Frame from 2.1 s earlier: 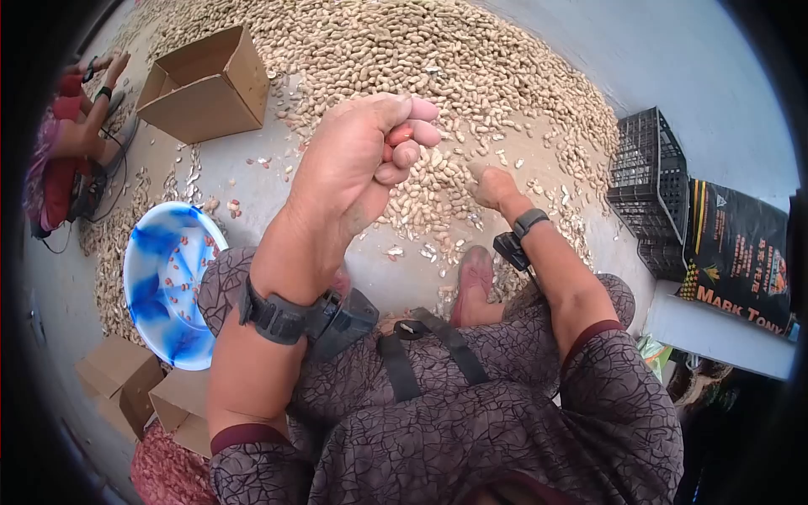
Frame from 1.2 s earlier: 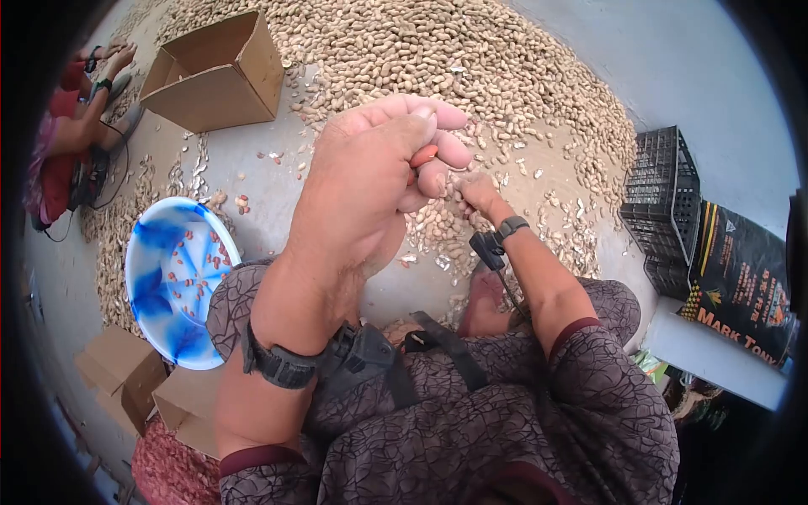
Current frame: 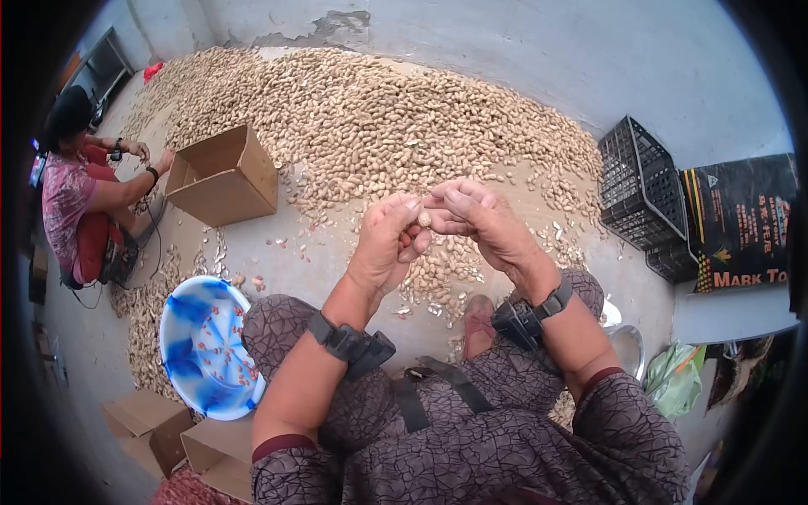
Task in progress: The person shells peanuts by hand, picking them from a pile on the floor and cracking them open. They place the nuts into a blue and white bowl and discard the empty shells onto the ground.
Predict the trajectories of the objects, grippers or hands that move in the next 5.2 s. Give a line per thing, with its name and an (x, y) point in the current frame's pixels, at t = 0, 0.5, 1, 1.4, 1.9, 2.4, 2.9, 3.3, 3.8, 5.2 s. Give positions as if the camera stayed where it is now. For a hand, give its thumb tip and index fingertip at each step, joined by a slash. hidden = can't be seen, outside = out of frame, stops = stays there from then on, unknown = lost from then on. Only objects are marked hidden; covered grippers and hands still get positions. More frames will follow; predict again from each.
brownish peanut pod: (424, 218) (437, 208) (439, 204) (440, 200) (445, 211) (444, 201) (430, 200) (427, 203) (424, 199) (436, 207)
left hand: (415, 199)/(425, 209) (441, 217)/(456, 201) (447, 224)/(459, 202) (438, 221)/(454, 194) (451, 234)/(470, 213) (445, 217)/(462, 203) (423, 210)/(433, 181) (430, 208)/(439, 182) (417, 195)/(435, 183) (425, 200)/(440, 218)
right hand: (451, 187)/(438, 197) (434, 210)/(414, 209) (439, 206)/(420, 208) (439, 202)/(413, 204) (442, 213)/(420, 213) (440, 202)/(416, 203) (437, 200)/(430, 208) (436, 197)/(430, 209) (436, 191)/(429, 200) (450, 198)/(447, 208)

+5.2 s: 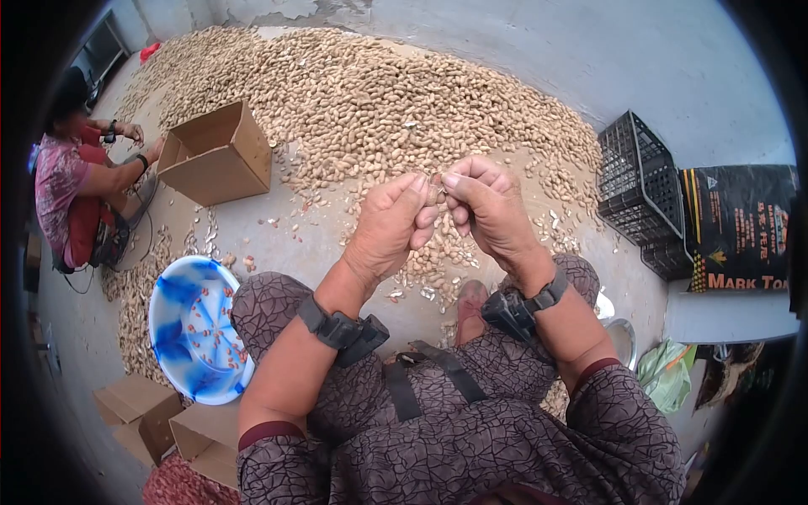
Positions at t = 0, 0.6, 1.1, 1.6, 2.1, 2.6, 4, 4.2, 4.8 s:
handful of red peanut kernels: hidden hidden hidden hidden (362, 204) (345, 202) hidden hidden hidden
brownish peanut pod: (436, 184) (439, 195) (440, 203) (511, 218) (488, 244) hidden hidden hidden hidden
left hand: (425, 177)/(440, 197) (432, 192)/(441, 197) (433, 201)/(443, 199) (407, 194)/(423, 206) (365, 169)/(391, 182) (347, 162)/(369, 170) (415, 189)/(422, 171) (408, 182)/(421, 187) (415, 196)/(437, 190)
right hand: (451, 176)/(448, 186) (452, 183)/(446, 187) (452, 204)/(443, 193) (512, 231)/(514, 226) (491, 260)/(491, 251) (426, 253)/(426, 248) (435, 181)/(421, 183) (433, 188)/(418, 199) (414, 199)/(391, 206)

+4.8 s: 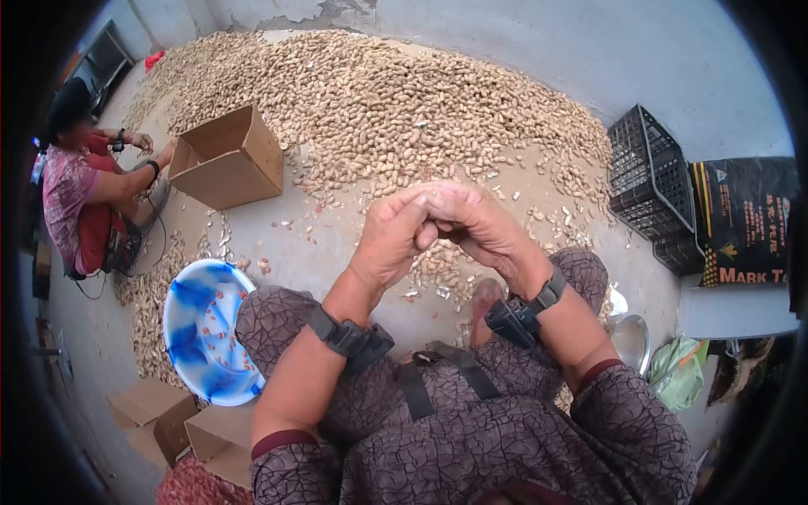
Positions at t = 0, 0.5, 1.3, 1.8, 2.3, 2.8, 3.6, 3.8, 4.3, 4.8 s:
left hand: (431, 196)/(452, 190) (437, 199)/(462, 204) (444, 229)/(466, 207) (469, 239)/(473, 225) (459, 238)/(462, 234) (469, 232)/(473, 227) (441, 221)/(464, 204) (448, 229)/(469, 206) (465, 229)/(477, 218) (430, 199)/(453, 206)
right hand: (431, 200)/(408, 207) (437, 206)/(415, 201) (447, 212)/(414, 203) (443, 218)/(418, 212) (440, 217)/(421, 216) (439, 211)/(417, 211) (445, 218)/(416, 211) (444, 224)/(423, 220) (445, 215)/(428, 223) (426, 221)/(420, 214)

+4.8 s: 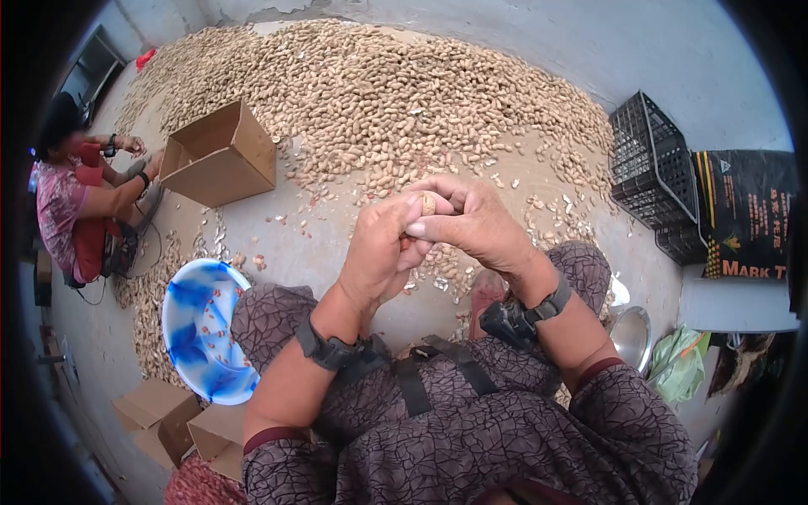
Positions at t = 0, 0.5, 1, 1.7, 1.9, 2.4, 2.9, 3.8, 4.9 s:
pale peanut pod: (428, 205) (414, 194) (412, 215) (422, 211) (413, 200) (412, 209) (423, 214) (411, 222) (441, 205)
left hand: (420, 196)/(445, 203) (398, 181)/(422, 178) (408, 203)/(410, 213) (406, 199)/(417, 204) (398, 189)/(416, 188) (402, 208)/(423, 198) (412, 220)/(431, 209) (424, 230)/(446, 216) (399, 218)/(408, 228)
right hand: (416, 221)/(410, 212) (418, 211)/(417, 214) (417, 235)/(431, 235) (437, 202)/(432, 221) (430, 195)/(422, 213) (419, 205)/(419, 216) (434, 197)/(428, 215) (422, 225)/(424, 231) (447, 206)/(461, 221)

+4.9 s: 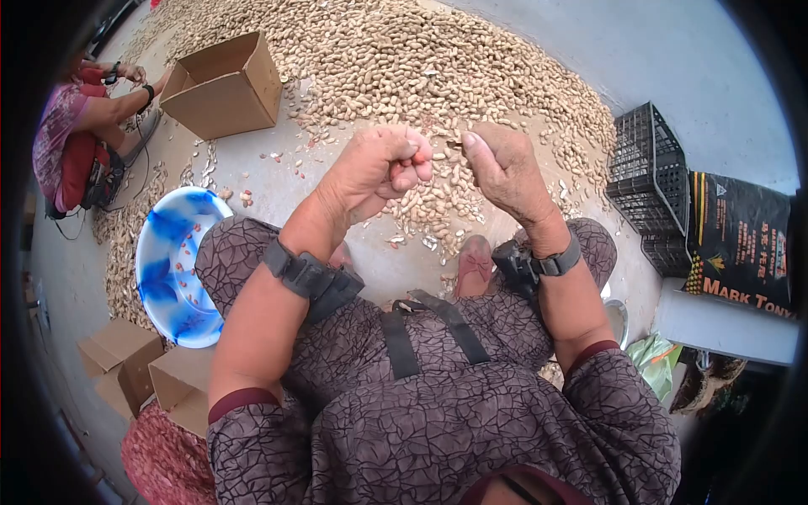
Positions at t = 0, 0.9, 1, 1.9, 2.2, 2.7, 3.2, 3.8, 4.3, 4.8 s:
handful of red peanut kernels: (407, 162) (265, 110) (260, 109) (306, 133) (343, 133) (368, 130) (372, 129) (164, 118) (200, 254) hidden
tan peanut pod: hidden hidden hidden hidden hidden hidden hidden (417, 166) (405, 187) (416, 169)
left hand: (418, 145)/(426, 156) (263, 77)/(287, 76) (258, 78)/(282, 78) (301, 94)/(325, 108) (348, 94)/(368, 112) (377, 103)/(388, 114) (380, 105)/(392, 114) (168, 90)/(186, 89) (186, 231)/(197, 240) (387, 134)/(394, 129)
right hand: (468, 143)/(479, 161) (378, 193)/(377, 193) (376, 193)/(376, 192) (371, 81)/(367, 87) (393, 78)/(395, 87) (440, 237)/(446, 232) (435, 233)/(439, 243) (427, 164)/(420, 169) (414, 179)/(402, 181) (431, 148)/(425, 169)

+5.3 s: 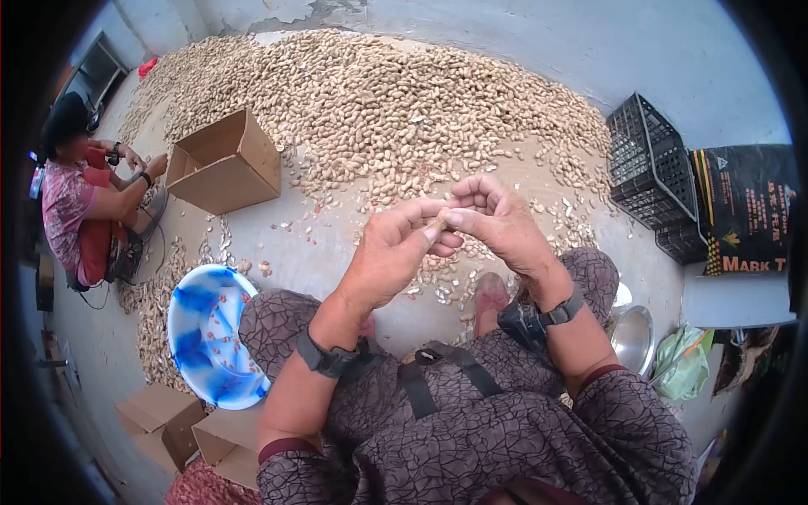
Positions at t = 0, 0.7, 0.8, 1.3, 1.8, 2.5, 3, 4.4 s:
tan peanut pod: (439, 222) (460, 227) (457, 226) (460, 220) (453, 226) (441, 202) (432, 198) (422, 247)
left hand: (442, 222)/(454, 208) (468, 255)/(481, 227) (465, 256)/(479, 226) (461, 253)/(476, 231) (464, 251)/(470, 250) (437, 216)/(452, 193) (430, 208)/(448, 193) (423, 231)/(449, 248)
right hand: (452, 205)/(454, 193) (453, 230)/(440, 226) (450, 229)/(437, 228) (451, 229)/(436, 225) (447, 230)/(432, 229) (450, 199)/(437, 207) (441, 191)/(433, 209) (416, 263)/(428, 259)

